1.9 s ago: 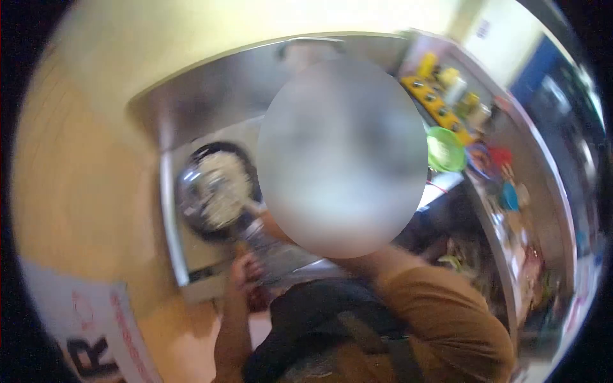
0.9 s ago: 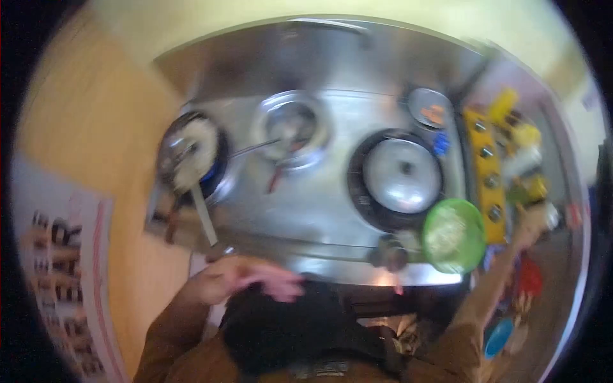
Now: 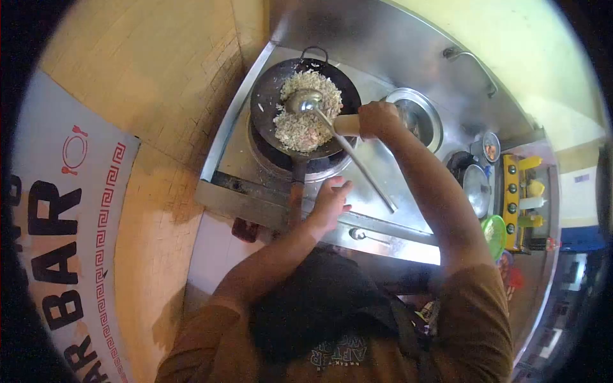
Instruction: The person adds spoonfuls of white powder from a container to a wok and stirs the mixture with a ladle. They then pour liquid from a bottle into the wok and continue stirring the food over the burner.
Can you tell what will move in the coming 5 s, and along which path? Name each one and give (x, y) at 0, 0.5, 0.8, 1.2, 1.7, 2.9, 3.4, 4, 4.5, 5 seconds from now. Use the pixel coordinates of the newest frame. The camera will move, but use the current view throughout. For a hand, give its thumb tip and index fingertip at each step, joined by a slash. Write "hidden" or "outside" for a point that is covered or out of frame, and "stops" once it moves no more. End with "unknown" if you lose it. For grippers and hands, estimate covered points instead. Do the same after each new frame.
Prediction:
translucent squeeze bottle of dark sauce: (356, 124) (342, 125) (329, 125) (310, 118) (330, 67) (329, 114) (327, 73) (368, 86) (367, 91) (370, 83)
left hand: (351, 182)/(344, 181) (328, 245)/(334, 242) (255, 261)/(264, 259) (220, 291)/(223, 295) (220, 281)/(222, 283) (219, 286)/(221, 288) (208, 272)/(209, 274) (211, 280)/(213, 283) stops
right hand: (369, 132)/(368, 122) (357, 131)/(356, 120) (344, 129)/(345, 120) (325, 120)/(326, 112) (336, 66)/(337, 63) (347, 119)/(346, 113) (336, 77)/(338, 73) (381, 91)/(382, 87) (378, 97)/(381, 94) (380, 92)/(382, 85)

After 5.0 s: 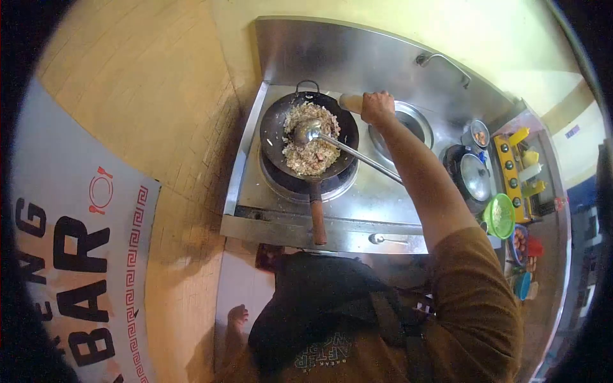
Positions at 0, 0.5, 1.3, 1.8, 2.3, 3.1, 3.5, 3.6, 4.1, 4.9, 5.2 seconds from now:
black wok with wooden handle: (309, 136) (309, 136) (309, 136) (309, 136) (309, 136) (309, 136) (309, 136) (309, 136) (313, 148) (310, 147) (309, 142)
long steel ladle: (352, 153) (352, 153) (352, 153) (352, 153) (352, 153) (397, 154) (354, 130) (340, 144) (352, 161) (354, 192) (362, 176)
translucent squeeze bottle of dark sauce: (359, 103) (345, 148) (350, 159) (482, 187) (537, 202) stops
left hand: (243, 307)/(244, 309) (246, 310)/(247, 313) (253, 313)/(251, 314) (322, 264)/(320, 270) (388, 241)/(385, 248) (308, 269)/(307, 271) (296, 263)/(299, 265) (305, 259)/(309, 262) (343, 223)/(343, 229) (337, 223)/(336, 227) (327, 218)/(326, 220)
right hand: (369, 109)/(369, 103) (357, 153)/(357, 143) (357, 166)/(361, 159) (478, 209)/(467, 185) (528, 201)/(534, 203) (393, 187)/(389, 163) (370, 178)/(368, 159) (359, 176)/(355, 157) (374, 195)/(367, 174) (391, 226)/(379, 202) (411, 202)/(396, 180)

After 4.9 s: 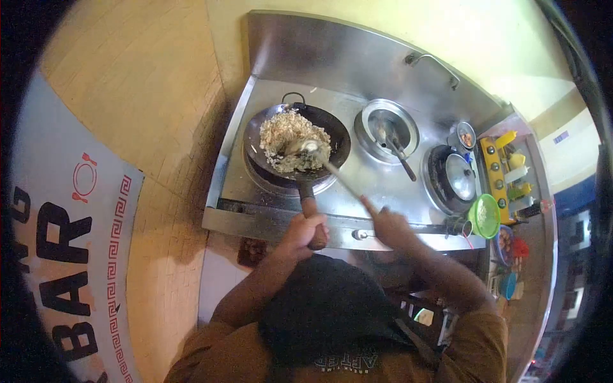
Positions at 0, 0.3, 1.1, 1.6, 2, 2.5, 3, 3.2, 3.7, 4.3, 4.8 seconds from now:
long steel ladle: (343, 180) (357, 163) (312, 161) (369, 154) (333, 152) (332, 173) (367, 153) (346, 152) (323, 142) (369, 148) (332, 154)
left hand: (322, 217)/(321, 221) (313, 212)/(312, 214) (303, 213)/(302, 213) (314, 213)/(312, 215) (304, 215)/(301, 213) (301, 215)/(298, 215) (310, 214)/(307, 215) (306, 216)/(303, 216) (302, 215)/(298, 213) (313, 213)/(310, 216) (305, 216)/(302, 214)
right hand: (378, 221)/(366, 197) (398, 198)/(383, 176) (345, 198)/(335, 173) (407, 178)/(388, 160) (348, 182)/(348, 163) (363, 206)/(351, 181) (406, 176)/(387, 158) (369, 181)/(365, 162) (335, 172)/(333, 152) (416, 172)/(397, 154) (343, 174)/(341, 161)

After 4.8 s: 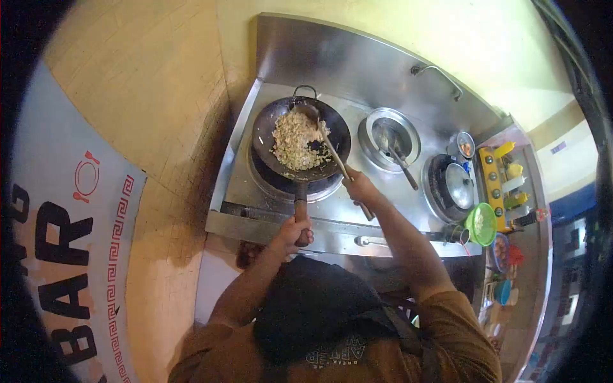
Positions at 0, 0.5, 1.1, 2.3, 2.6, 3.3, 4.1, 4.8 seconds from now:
black wok with wooden handle: (302, 139) (300, 138) (303, 144) (301, 136) (301, 136) (310, 150) (302, 139) (306, 140)
long steel ladle: (337, 161) (348, 184) (351, 178) (337, 172) (337, 178) (355, 168) (338, 154) (335, 159)
left hand: (311, 222)/(308, 220) (307, 221)/(304, 219) (322, 223)/(320, 226) (295, 253)/(293, 250) (277, 246)/(282, 245) (339, 226)/(339, 232) (315, 220)/(315, 222) (283, 249)/(289, 248)
right hand: (349, 182)/(347, 169) (369, 203)/(364, 189) (373, 207)/(367, 188) (367, 207)/(358, 183) (371, 213)/(361, 188) (394, 199)/(379, 178) (361, 180)/(355, 162) (371, 184)/(359, 164)

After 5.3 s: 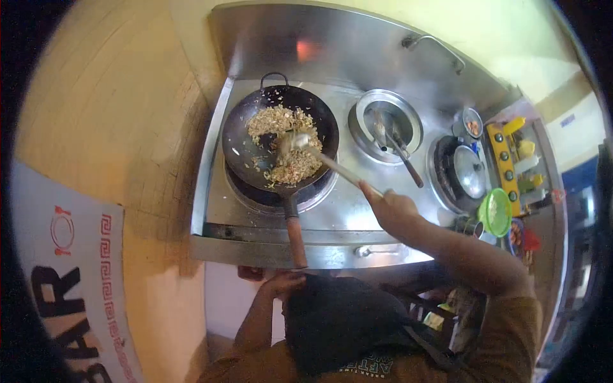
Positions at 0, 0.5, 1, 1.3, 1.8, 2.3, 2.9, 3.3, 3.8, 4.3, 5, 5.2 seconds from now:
long steel ladle: (340, 171) (317, 185) (322, 213) (322, 213) (322, 213) (322, 213) (322, 213) (322, 213) (277, 199) (219, 205) (233, 203) (240, 202)
white squeeze bottle: (527, 165) (527, 165) (527, 165) (527, 165) (527, 165) (527, 165) (528, 165) (502, 124) (347, 109) (330, 127) (349, 115) (355, 140)
left hand: (302, 277)/(305, 277) (308, 248)/(311, 255) (299, 257)/(303, 264) (291, 366)/(287, 360) (299, 333)/(294, 331) (365, 261)/(357, 265) (339, 286)/(329, 292) (345, 267)/(341, 269) (305, 275)/(298, 277) (229, 287)/(227, 284) (241, 283)/(240, 280) (249, 283)/(248, 281)
right hand: (373, 206)/(359, 180) (327, 215)/(332, 208) (330, 374)/(340, 363) outside (396, 376)/(406, 369) (522, 221)/(528, 222) (520, 158)/(525, 165) (505, 139)/(509, 126) (356, 102)/(350, 91) (347, 119)/(342, 109) (367, 108)/(364, 103) (371, 146)/(372, 132)

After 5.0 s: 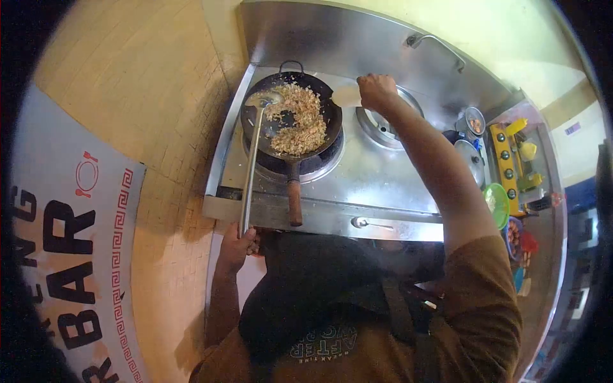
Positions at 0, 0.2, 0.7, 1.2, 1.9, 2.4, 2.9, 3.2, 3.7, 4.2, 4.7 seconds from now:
black wok with wooden handle: (291, 117) (291, 117) (291, 117) (291, 117) (291, 117) (290, 118) (298, 150) (293, 149) (286, 142) (289, 137) (293, 113)
long steel ladle: (253, 161) (260, 160) (302, 158) (329, 161) (342, 140) (326, 149) (348, 169) (345, 179) (340, 164) (341, 157) (352, 131)
white squeeze bottle: (352, 96) (357, 117) (433, 187) (438, 183) stops
left hand: (252, 228)/(252, 227) (260, 228)/(259, 228) (320, 221)/(317, 223) (361, 224)/(351, 218) (277, 232)/(282, 229) (301, 191)/(306, 200) (309, 230)/(309, 238) (297, 236)/(298, 247) (277, 229)/(274, 240) (283, 223)/(283, 227) (284, 181)/(283, 184)
right hand: (367, 91)/(365, 88) (370, 123)/(372, 112) (419, 193)/(430, 183) (351, 196)/(358, 176) (380, 175)/(373, 153) (360, 177)/(348, 156) (391, 205)/(375, 179) (381, 223)/(363, 201) (375, 202)/(359, 176) (386, 186)/(367, 165) (392, 158)/(378, 139)

